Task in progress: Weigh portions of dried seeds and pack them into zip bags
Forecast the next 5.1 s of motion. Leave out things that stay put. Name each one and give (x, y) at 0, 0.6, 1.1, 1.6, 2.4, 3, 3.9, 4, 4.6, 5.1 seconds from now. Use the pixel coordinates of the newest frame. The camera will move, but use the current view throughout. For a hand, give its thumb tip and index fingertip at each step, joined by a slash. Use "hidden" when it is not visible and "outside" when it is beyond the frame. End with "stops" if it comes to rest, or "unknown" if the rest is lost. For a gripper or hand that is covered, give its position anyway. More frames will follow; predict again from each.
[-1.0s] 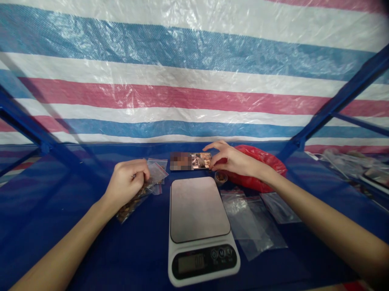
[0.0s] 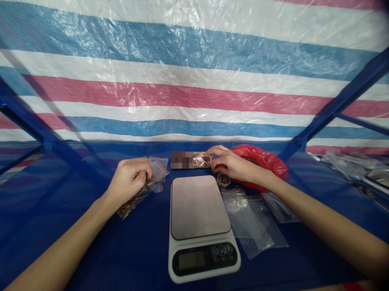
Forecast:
right hand: (214, 167)/(214, 174) (219, 163)/(219, 169) (222, 176)/(223, 178) (252, 160)/(246, 160) (253, 165)/(236, 163) unknown

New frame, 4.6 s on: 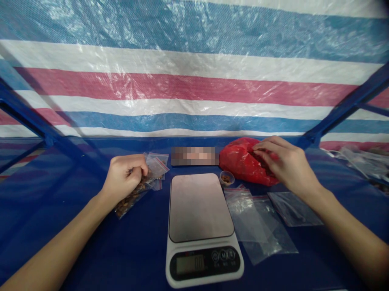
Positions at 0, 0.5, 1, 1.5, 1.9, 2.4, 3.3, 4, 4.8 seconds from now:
right hand: (259, 150)/(252, 152) (225, 174)/(220, 179) (223, 176)/(220, 181) (257, 152)/(248, 151) (254, 162)/(242, 160) (259, 158)/(248, 159) (251, 163)/(238, 158) (257, 156)/(249, 158) (235, 172)/(227, 173)

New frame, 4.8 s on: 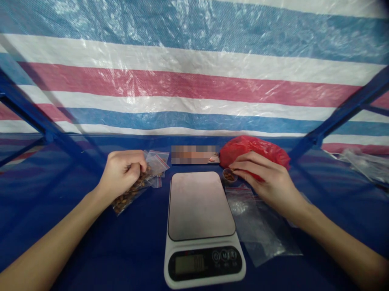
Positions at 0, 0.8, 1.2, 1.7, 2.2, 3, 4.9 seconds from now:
left hand: (135, 163)/(143, 175) (133, 163)/(140, 174) (132, 163)/(139, 174) (132, 163)/(139, 174) (134, 164)/(141, 176) (136, 166)/(143, 178) (210, 168)/(213, 174)
right hand: (237, 170)/(228, 171) (236, 174)/(223, 174) (235, 174)/(222, 174) (236, 172)/(227, 176) (261, 152)/(251, 151) (259, 163)/(244, 155) (254, 158)/(243, 157)

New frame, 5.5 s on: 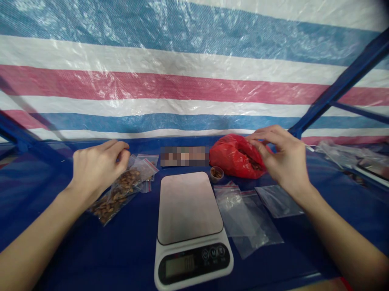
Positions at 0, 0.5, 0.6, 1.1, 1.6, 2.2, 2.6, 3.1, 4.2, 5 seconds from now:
left hand: (122, 148)/(124, 147) (125, 148)/(128, 147) (124, 147)/(127, 147) (125, 150)/(130, 149) (126, 151)/(132, 150) (125, 151)/(131, 151) (124, 150)/(130, 151) (125, 151)/(131, 151) (125, 151)/(131, 152) (127, 153)/(134, 154)
right hand: (250, 140)/(240, 143) (215, 166)/(212, 167) (215, 166)/(212, 167) (216, 166)/(214, 167) (217, 166)/(215, 165) (217, 166)/(214, 166) (217, 166)/(211, 168) (213, 173)/(208, 168) (231, 159)/(218, 157) (238, 154)/(227, 149)

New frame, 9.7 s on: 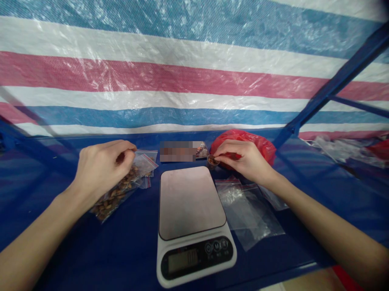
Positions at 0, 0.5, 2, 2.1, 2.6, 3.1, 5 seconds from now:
right hand: (215, 157)/(215, 160) (210, 160)/(209, 157) (213, 160)/(211, 163) (214, 159)/(212, 163) (221, 155)/(213, 154) (226, 154)/(212, 159) (263, 144)/(255, 142)

